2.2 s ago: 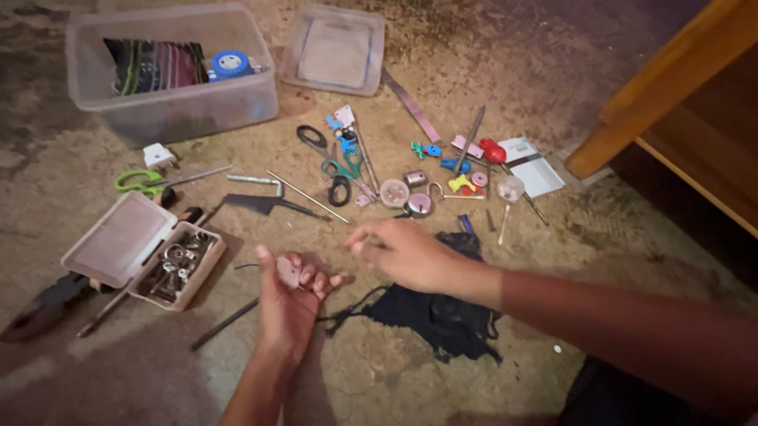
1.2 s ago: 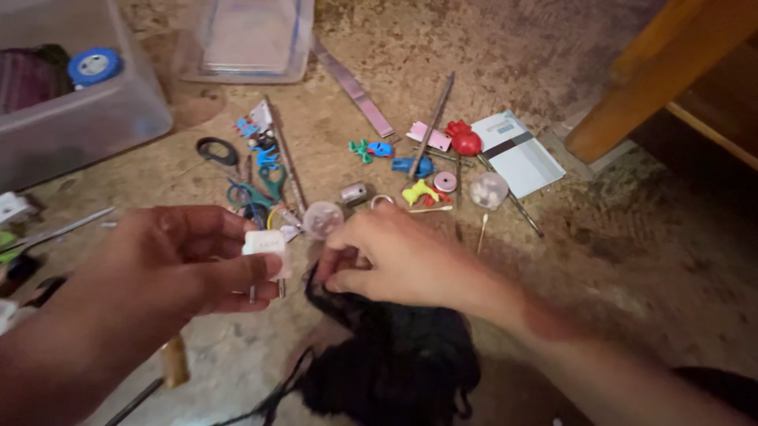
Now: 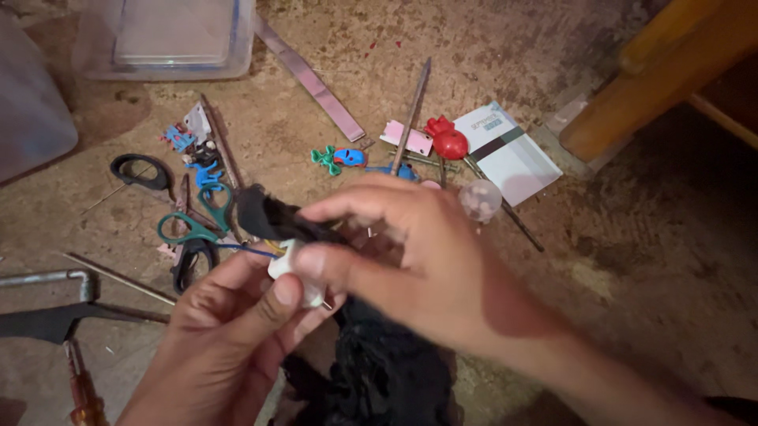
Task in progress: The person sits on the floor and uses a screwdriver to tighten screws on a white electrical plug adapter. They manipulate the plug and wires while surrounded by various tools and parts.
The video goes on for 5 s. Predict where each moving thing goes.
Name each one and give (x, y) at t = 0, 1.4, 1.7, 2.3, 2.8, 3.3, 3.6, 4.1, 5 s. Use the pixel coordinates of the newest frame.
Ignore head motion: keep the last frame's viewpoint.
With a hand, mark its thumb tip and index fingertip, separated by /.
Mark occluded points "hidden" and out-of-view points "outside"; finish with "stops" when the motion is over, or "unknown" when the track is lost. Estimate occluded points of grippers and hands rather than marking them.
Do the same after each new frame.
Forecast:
white plug with yellow and blue wires: (296, 272) (301, 269) (307, 281) (319, 257) (325, 281) (329, 203) (321, 228) (316, 236) (321, 276)
left hand: (284, 285)/(301, 251) (299, 300)/(301, 261) (304, 314)/(302, 260) (325, 303)/(302, 214) (326, 312)/(319, 236) (304, 267)/(296, 197) (310, 272)/(309, 215) (297, 265)/(301, 231) (301, 254)/(311, 233)
right hand: (314, 268)/(307, 226) (317, 322)/(304, 247) (334, 319)/(315, 261) (323, 300)/(315, 223) (339, 317)/(331, 243) (350, 205)/(312, 190) (353, 213)/(319, 216) (330, 253)/(319, 221) (324, 273)/(332, 262)

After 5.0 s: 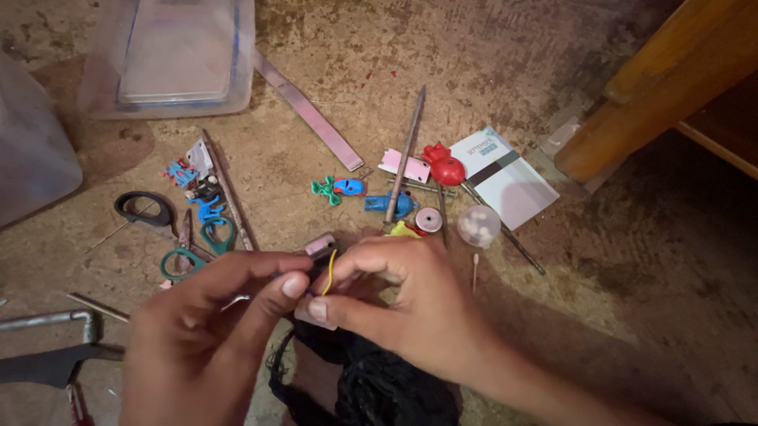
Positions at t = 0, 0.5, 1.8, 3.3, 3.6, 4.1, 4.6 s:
white plug with yellow and blue wires: (315, 311) (316, 310) (325, 325) (282, 307) (310, 305) (263, 301) hidden
black cloth rag: (379, 381) (379, 381) (379, 381) (372, 382) (371, 355) (340, 418) outside
left hand: (295, 290)/(305, 267) (297, 278)/(290, 254) (298, 278)/(309, 294) (256, 271)/(281, 278) (284, 274)/(295, 272) (224, 279)/(233, 279) outside
right hand: (317, 309)/(326, 296) (330, 299)/(317, 281) (338, 285)/(333, 270) (372, 340)/(373, 312) (342, 263)/(344, 273) (295, 302)/(302, 273) outside

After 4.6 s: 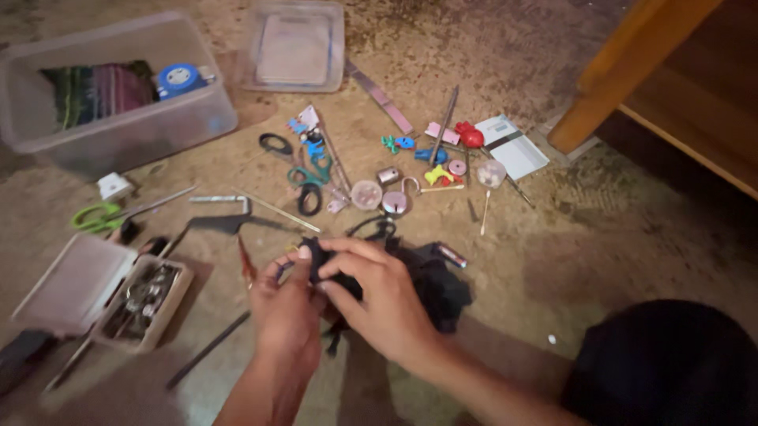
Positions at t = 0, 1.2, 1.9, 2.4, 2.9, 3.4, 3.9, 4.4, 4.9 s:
white plug with yellow and blue wires: hidden (315, 293) hidden hidden hidden (289, 310) (206, 265) (205, 263) hidden
black cloth rag: (420, 286) (410, 290) (399, 305) (391, 309) (390, 308) (398, 299) (373, 277) (310, 238) (310, 238)
left hand: (305, 256)/(306, 255) (301, 282)/(301, 283) (270, 276)/(293, 269) (265, 279)/(282, 271) (255, 282)/(276, 271) (280, 281)/(281, 277) (184, 232)/(206, 224) (148, 190)/(184, 199) (78, 148)/(58, 107)
right hand: (327, 288)/(328, 274) (321, 269)/(323, 257) (285, 300)/(283, 283) (284, 293)/(288, 280) (280, 306)/(283, 291) (310, 284)/(314, 276) (252, 261)/(251, 243) (166, 238)/(167, 266) (179, 112)/(208, 125)

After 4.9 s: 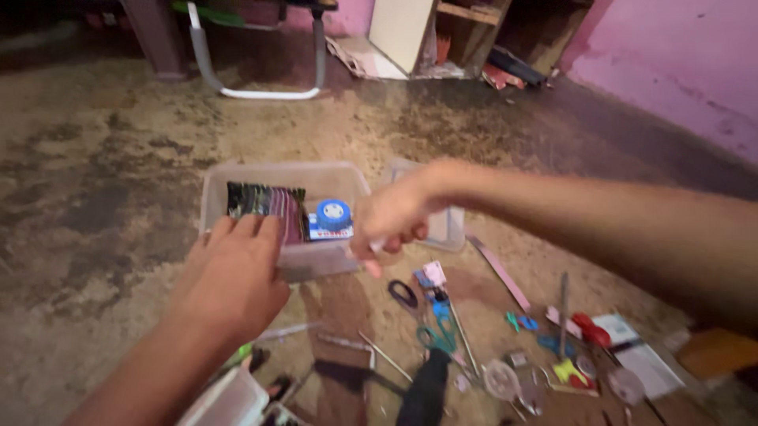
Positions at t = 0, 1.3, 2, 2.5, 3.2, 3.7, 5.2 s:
white plug without wires: (246, 287) (246, 287) (246, 287) (246, 287) (316, 311) outside outside
black cloth rag: (424, 394) (424, 394) outside outside outside outside outside
left hand: (273, 278)/(267, 237) (334, 333)/(334, 250) outside/(365, 373) (216, 308)/(201, 282) (277, 312)/(264, 275) outside outside
right hand: (366, 263)/(380, 275) (371, 306)/(353, 285) outside (285, 320)/(258, 313) (324, 329)/(320, 286) outside outside

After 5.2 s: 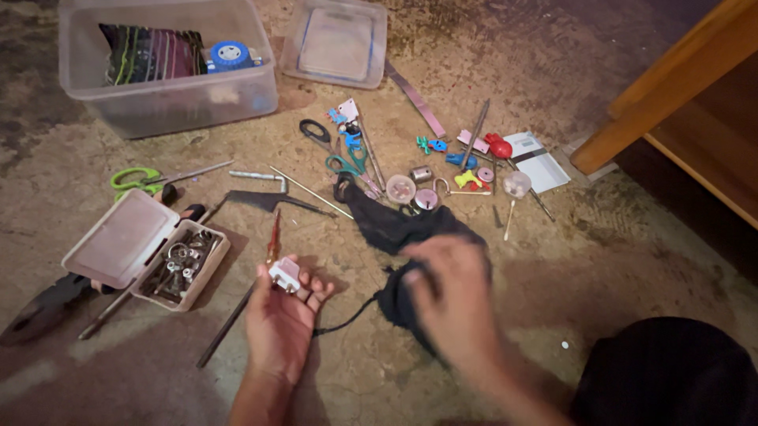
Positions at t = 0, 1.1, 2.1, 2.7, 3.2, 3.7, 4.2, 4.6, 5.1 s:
white plug without wires: (284, 273) (279, 295) (281, 297) (282, 293) (279, 292) (278, 295) (284, 293) (280, 291) (275, 298)
black cloth rag: (420, 246) (388, 274) stops
amber-handled tester screwdriver: (274, 240) hidden (289, 310) (295, 302) (283, 300) (300, 299) stops
left hand: (260, 268)/(297, 259) (246, 287)/(282, 270) (262, 279)/(288, 273) (262, 279)/(290, 272) (251, 281)/(291, 268) (252, 280)/(292, 275) (254, 278)/(295, 267) (256, 280)/(285, 272) (254, 288)/(280, 264)
right hand: (412, 276)/(413, 252) (345, 244)/(332, 230) (310, 331)/(300, 312) (316, 301)/(312, 293) (322, 322)/(296, 295) (316, 310)/(323, 300) (318, 302)/(306, 286) (303, 281)/(324, 300) (322, 303)/(304, 293)

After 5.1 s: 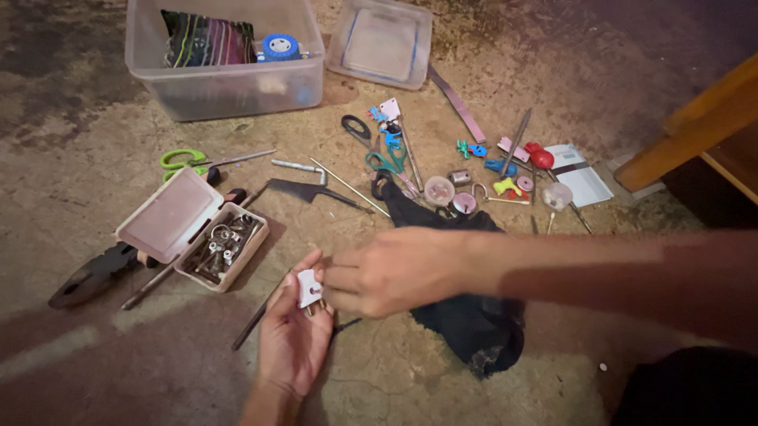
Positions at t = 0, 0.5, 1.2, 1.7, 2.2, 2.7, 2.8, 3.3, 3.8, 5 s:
white plug without wires: (309, 288) (304, 290) (267, 293) (288, 282) (294, 279) (299, 277) (303, 272) (306, 271) (292, 244) (318, 284)
amber-handled tester screwdriver: (334, 288) (330, 292) (393, 284) (352, 310) (326, 291) (324, 282) (325, 279) (334, 266) (339, 253) (344, 289)
left hand: (290, 276)/(315, 255) (281, 276)/(305, 268) (267, 269)/(271, 269) (248, 260)/(289, 250) (257, 255)/(302, 249) (266, 253)/(308, 239) (270, 249)/(314, 237) (275, 248)/(312, 239) (262, 219)/(302, 208) (294, 264)/(324, 250)
right hand: (361, 296)/(345, 285) (347, 285)/(346, 295) (392, 302)/(376, 277) (349, 327)/(333, 297) (359, 322)/(342, 295) (387, 323)/(343, 286) (379, 325)/(341, 284) (342, 256)/(343, 251) (354, 278)/(376, 254) (361, 303)/(349, 284)

